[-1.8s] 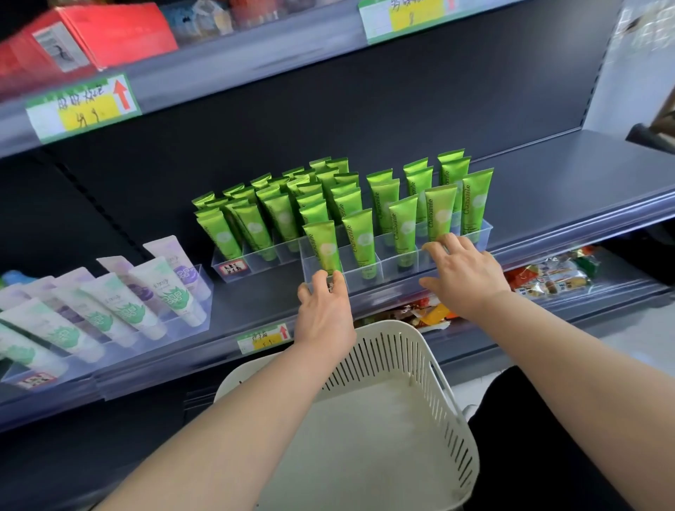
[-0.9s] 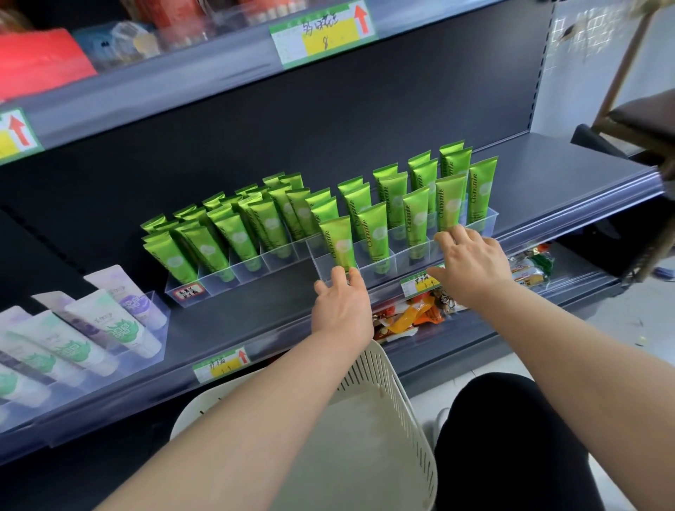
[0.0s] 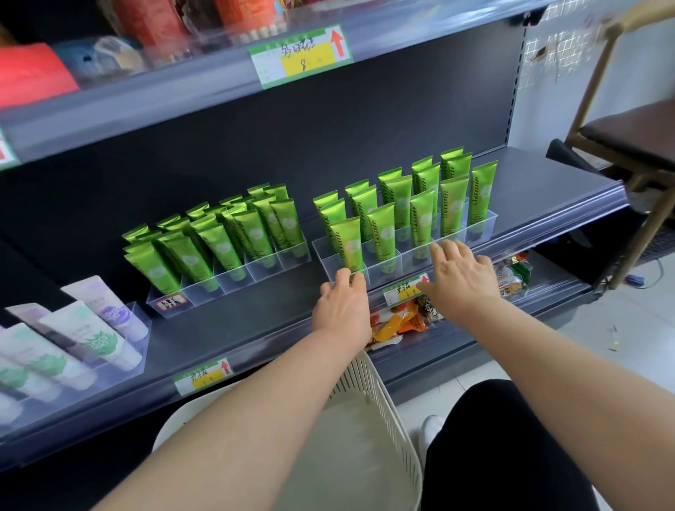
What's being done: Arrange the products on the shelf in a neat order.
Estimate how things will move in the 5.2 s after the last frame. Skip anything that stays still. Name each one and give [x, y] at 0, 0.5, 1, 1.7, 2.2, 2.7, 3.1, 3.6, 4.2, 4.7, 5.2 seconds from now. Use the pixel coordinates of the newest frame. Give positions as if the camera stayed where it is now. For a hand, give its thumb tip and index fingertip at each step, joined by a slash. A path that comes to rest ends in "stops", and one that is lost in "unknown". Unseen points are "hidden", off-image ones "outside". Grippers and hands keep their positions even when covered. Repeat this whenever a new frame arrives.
clear tray packed with green tubes: [221, 255] [221, 255] [221, 255] [217, 251] [213, 259] [207, 282] [202, 301] [200, 307] [217, 285] stops
left hand: [354, 319]/[360, 274] [278, 336]/[269, 288] [220, 305]/[198, 275] [220, 302]/[200, 275] [220, 309]/[199, 287] [219, 335]/[195, 308] [215, 356]/[191, 327] [216, 368]/[191, 334] [225, 282]/[221, 263] [255, 231]/[268, 224] [271, 219]/[279, 222]
right hand: [414, 278]/[433, 244] [314, 305]/[321, 257] [262, 285]/[271, 249] [257, 278]/[268, 247] [253, 286]/[270, 263] [251, 308]/[270, 281] [250, 326]/[270, 297] [253, 334]/[272, 304] [290, 283]/[297, 266] [297, 250]/[299, 221] [298, 239]/[293, 238]

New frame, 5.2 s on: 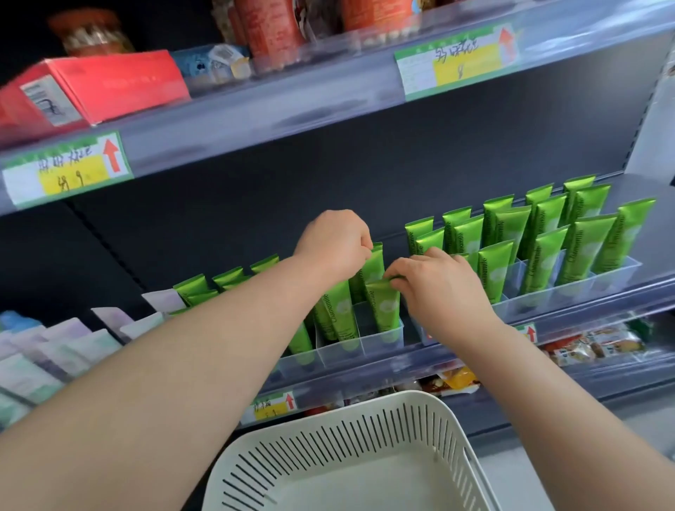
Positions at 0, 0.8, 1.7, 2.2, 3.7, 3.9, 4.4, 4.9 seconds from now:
left hand: [361, 245]/[370, 249] [341, 231]/[348, 223] [326, 227]/[336, 228] [368, 244]/[372, 241] [328, 259]/[331, 265] [315, 250]/[321, 250] [315, 239]/[321, 243] [317, 237]/[328, 236]
right hand: [393, 272]/[384, 270] [409, 258]/[398, 254] [388, 258]/[375, 243] [408, 262]/[395, 249] [354, 268]/[349, 269] [359, 268]/[354, 266] [361, 269]/[356, 258] [360, 275]/[356, 262]

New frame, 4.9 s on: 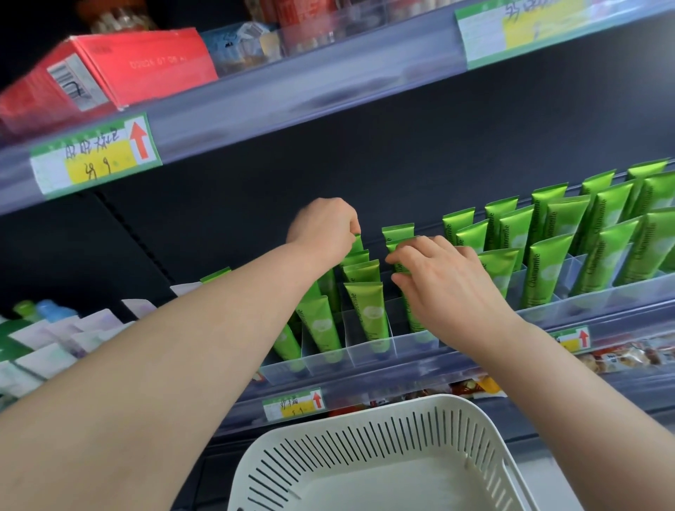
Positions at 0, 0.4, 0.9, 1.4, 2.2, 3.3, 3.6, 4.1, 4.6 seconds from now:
left hand: [346, 229]/[358, 229] [346, 227]/[356, 228] [292, 263]/[298, 255] [295, 265]/[303, 262] [302, 248]/[309, 252] [309, 243]/[320, 242] [288, 246]/[297, 243] [237, 282]/[245, 276] [251, 290]/[259, 287]
right hand: [396, 271]/[390, 257] [395, 270]/[389, 257] [320, 295]/[314, 286] [338, 298]/[317, 292] [332, 284]/[335, 266] [334, 284]/[338, 264] [310, 285]/[313, 265] [267, 306]/[275, 309] [262, 306]/[268, 296]

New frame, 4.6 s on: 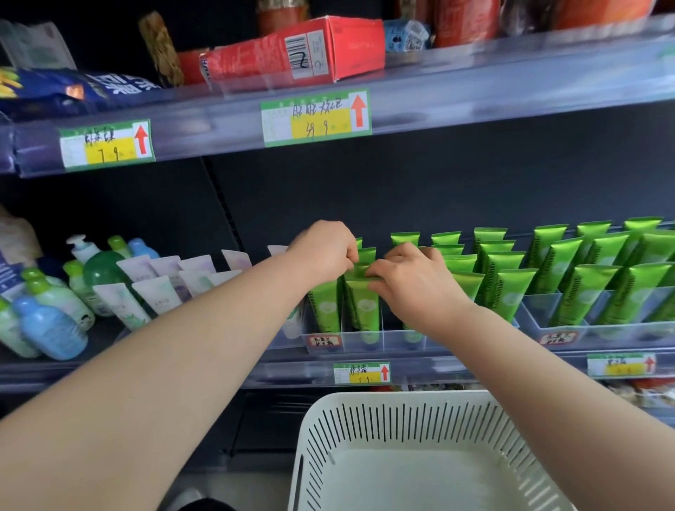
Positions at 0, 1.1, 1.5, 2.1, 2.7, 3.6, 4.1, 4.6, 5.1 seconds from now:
left hand: [351, 261]/[356, 260] [360, 247]/[364, 247] [348, 238]/[353, 234] [365, 234]/[369, 232] [292, 240]/[304, 239] [308, 258]/[321, 257] [314, 247]/[317, 254] [296, 242]/[315, 241] [320, 234]/[333, 234]
right hand: [368, 276]/[368, 269] [390, 270]/[392, 251] [385, 265]/[390, 250] [392, 265]/[395, 250] [327, 274]/[333, 287] [356, 264]/[344, 260] [362, 262]/[346, 254] [367, 258]/[357, 251] [367, 260]/[360, 257]

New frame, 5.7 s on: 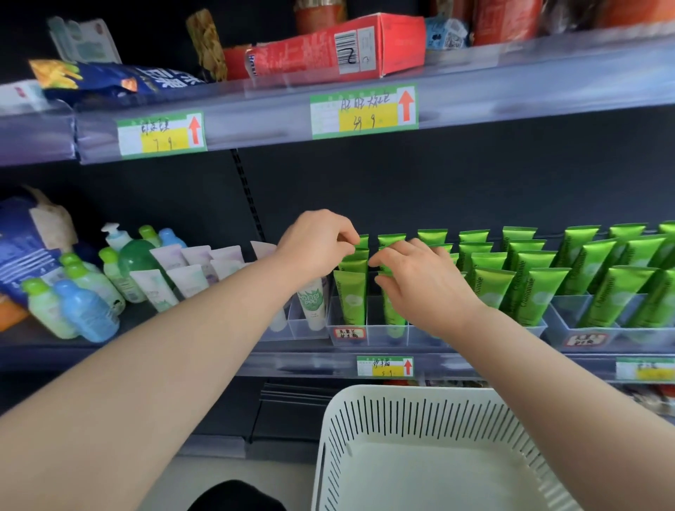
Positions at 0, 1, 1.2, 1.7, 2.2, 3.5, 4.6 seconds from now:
left hand: [350, 243]/[359, 242] [249, 262]/[257, 270] [244, 263]/[261, 268] [186, 260]/[194, 253] [181, 268]/[196, 271] [178, 244]/[198, 239] [266, 244]/[275, 239]
right hand: [378, 271]/[371, 258] [315, 262]/[299, 259] [312, 263]/[295, 262] [227, 264]/[225, 250] [230, 264]/[226, 266] [236, 241]/[234, 243] [322, 236]/[307, 235]

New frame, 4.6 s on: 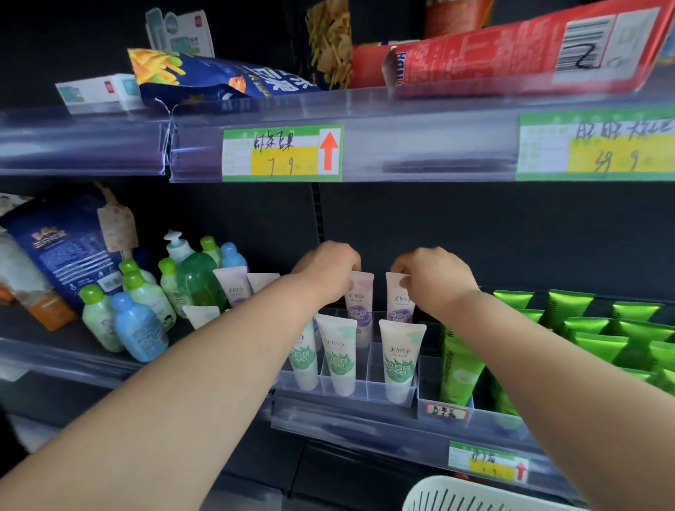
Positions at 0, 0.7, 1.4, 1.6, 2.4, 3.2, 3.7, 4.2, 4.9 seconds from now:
left hand: [344, 279]/[355, 273] [251, 277]/[270, 274] [257, 271]/[271, 267] [234, 263]/[254, 253] [216, 267]/[236, 263] [346, 296]/[346, 285] [495, 442]/[484, 419] outside/[512, 462] [448, 505]/[475, 457]
right hand: [416, 279]/[395, 274] [306, 280]/[306, 278] [328, 272]/[318, 270] [310, 263]/[306, 257] [329, 270]/[298, 251] [387, 326]/[374, 303] [608, 476]/[572, 425] outside/[617, 482] outside/[585, 480]

